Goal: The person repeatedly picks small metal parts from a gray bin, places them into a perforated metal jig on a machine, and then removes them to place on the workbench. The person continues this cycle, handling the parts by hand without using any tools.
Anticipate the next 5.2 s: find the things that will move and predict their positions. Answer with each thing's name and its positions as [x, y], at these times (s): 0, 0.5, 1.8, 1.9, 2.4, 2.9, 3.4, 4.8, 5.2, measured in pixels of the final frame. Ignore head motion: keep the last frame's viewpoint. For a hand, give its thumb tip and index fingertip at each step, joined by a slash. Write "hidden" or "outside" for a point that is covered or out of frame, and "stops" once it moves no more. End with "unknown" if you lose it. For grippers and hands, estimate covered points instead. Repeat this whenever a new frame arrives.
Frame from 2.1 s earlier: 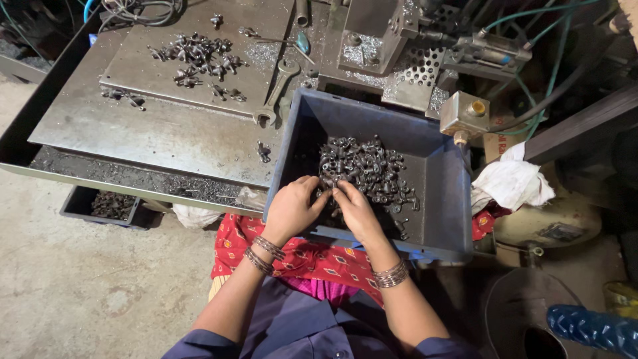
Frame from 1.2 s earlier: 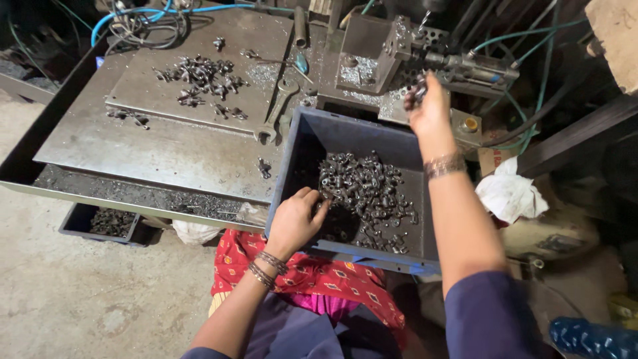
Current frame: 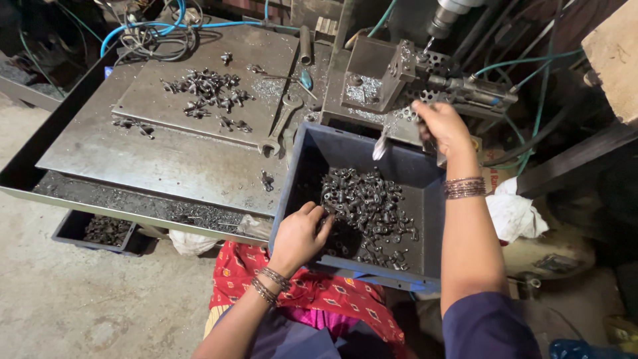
handful of small dark metal parts: [423, 128] [419, 88] hidden hidden [317, 205] [328, 215] [333, 219] stops
left hand: [331, 219]/[320, 220] [330, 219]/[320, 220] [328, 209]/[318, 214] [328, 209]/[318, 214] [320, 203]/[310, 201] [324, 208]/[311, 207] [327, 216]/[316, 213] stops
right hand: [417, 103]/[416, 110] [425, 70]/[423, 70] [467, 164]/[472, 140] [434, 174]/[442, 153] [315, 223]/[320, 195] [339, 209]/[333, 202] [340, 208]/[337, 206] [337, 211]/[333, 208] [336, 211]/[332, 208]

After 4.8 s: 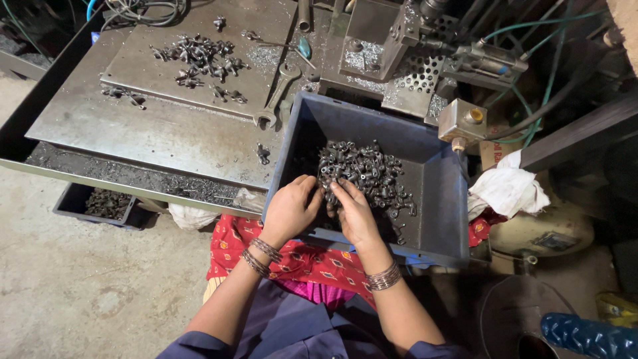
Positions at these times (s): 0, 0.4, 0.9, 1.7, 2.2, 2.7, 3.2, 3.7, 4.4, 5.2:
handful of small dark metal parts: [330, 196] [330, 196] [329, 195] [419, 84] [423, 68] [424, 66] [430, 103] [434, 56] hidden hidden
right hand: [336, 186]/[332, 183] [334, 186]/[331, 183] [333, 187]/[330, 185] [433, 57]/[422, 66] [432, 31]/[428, 46] [441, 33]/[429, 46] [424, 82]/[423, 89] [441, 36]/[447, 36] [470, 118]/[481, 114] [461, 121]/[475, 112]

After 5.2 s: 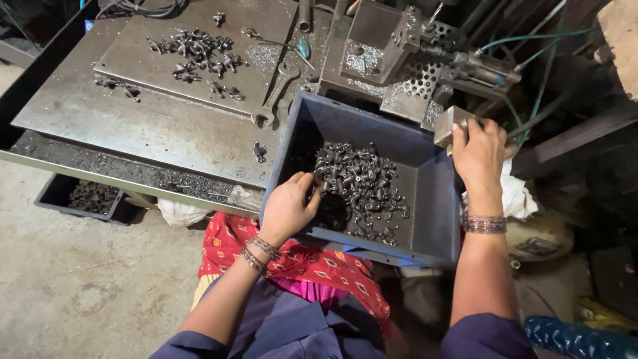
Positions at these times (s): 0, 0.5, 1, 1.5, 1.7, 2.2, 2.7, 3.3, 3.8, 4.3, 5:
handful of dark metal fittings: hidden hidden hidden [254, 169] [263, 174] [274, 180] [275, 181] [305, 187] [328, 191] [372, 194] [396, 183]
left hand: [319, 191]/[311, 186] [308, 190]/[310, 153] [325, 192]/[316, 152] [258, 176]/[240, 162] [271, 178]/[253, 162] [279, 178]/[275, 167] [278, 176]/[280, 169] [304, 178]/[301, 170] [337, 203]/[331, 179] [334, 200]/[326, 178] [328, 199]/[326, 175]
right hand: [454, 128]/[468, 120] [306, 215]/[310, 175] [310, 205]/[306, 190] [334, 169]/[331, 159] [316, 206]/[301, 195] [312, 223]/[312, 220] [315, 229]/[309, 223] [352, 190]/[344, 165] [379, 176]/[378, 167] [382, 193]/[379, 186] [384, 183]/[392, 168]

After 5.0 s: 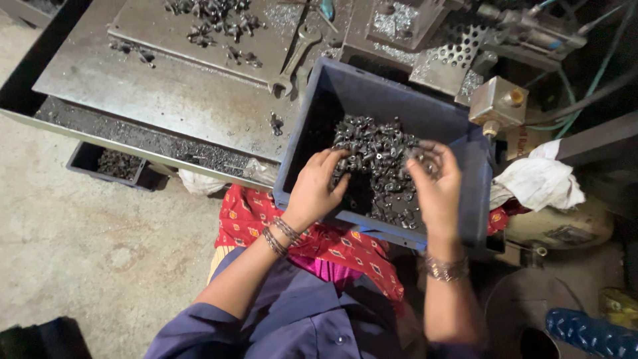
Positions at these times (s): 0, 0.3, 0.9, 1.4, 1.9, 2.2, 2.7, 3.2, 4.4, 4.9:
handful of dark metal fittings: [423, 162] [460, 67] [466, 29] [443, 79] [472, 29] [472, 25] [468, 23] hidden hidden hidden
left hand: [348, 176]/[346, 150] [347, 178]/[347, 158] [349, 177]/[348, 163] [351, 178]/[349, 165] [350, 178]/[348, 166] [349, 178]/[348, 168] [351, 178]/[348, 166] [348, 179]/[347, 167] [280, 129]/[282, 112] [261, 107]/[278, 102]
right hand: [410, 161]/[419, 145] [480, 39]/[469, 47] outside/[476, 10] [455, 66]/[445, 65] [479, 10]/[481, 10] outside/[483, 6] outside/[472, 1] [531, 116]/[521, 96] [408, 179]/[407, 161] [395, 179]/[397, 165]

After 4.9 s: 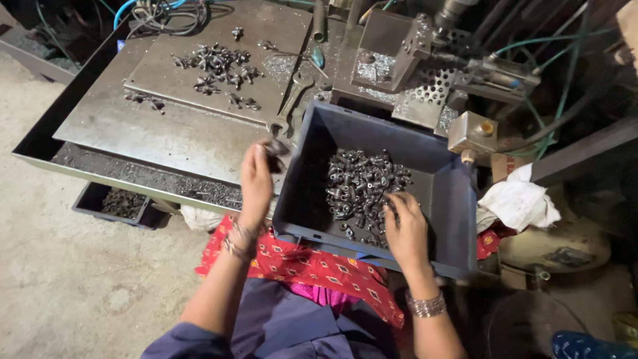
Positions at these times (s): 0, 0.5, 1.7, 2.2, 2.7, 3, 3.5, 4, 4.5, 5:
small clump of metal parts: [273, 152] [368, 202] hidden hidden hidden [414, 255] [395, 218] [399, 199] [430, 76] [438, 71]
pile of small metal parts: [218, 66] [218, 66] [218, 66] [218, 66] [224, 79] [233, 100] [238, 132] [234, 138] stops
left hand: [259, 146]/[275, 141] [368, 209]/[365, 197] [171, 102]/[139, 91] [228, 85]/[200, 61] [239, 87]/[230, 69] [251, 108]/[244, 91] [259, 135]/[252, 121] [276, 140]/[276, 137] [321, 190]/[316, 177] [322, 191]/[317, 179]
right hand: [386, 207]/[388, 194] [389, 206]/[385, 200] [400, 256]/[405, 250] unknown

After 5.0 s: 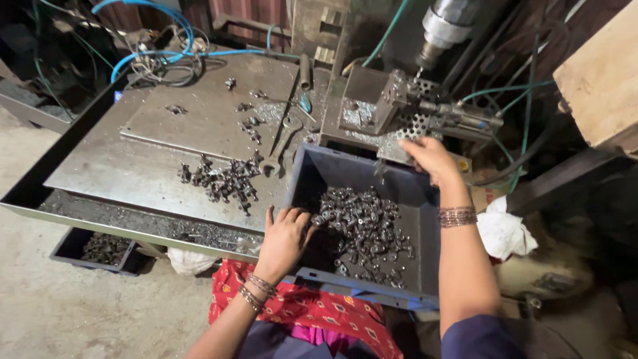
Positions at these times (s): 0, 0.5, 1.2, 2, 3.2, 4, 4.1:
left hand: [313, 227]/[307, 217] [313, 227]/[309, 215] [312, 228]/[307, 214] [314, 227]/[310, 214] [253, 197]/[233, 196] [238, 190]/[240, 179] [243, 185]/[235, 178]
right hand: [407, 138]/[407, 143] [421, 101]/[426, 95] [458, 158]/[458, 142] [362, 206]/[361, 199] [338, 228]/[333, 216] [337, 227]/[336, 214] [336, 226]/[338, 214]

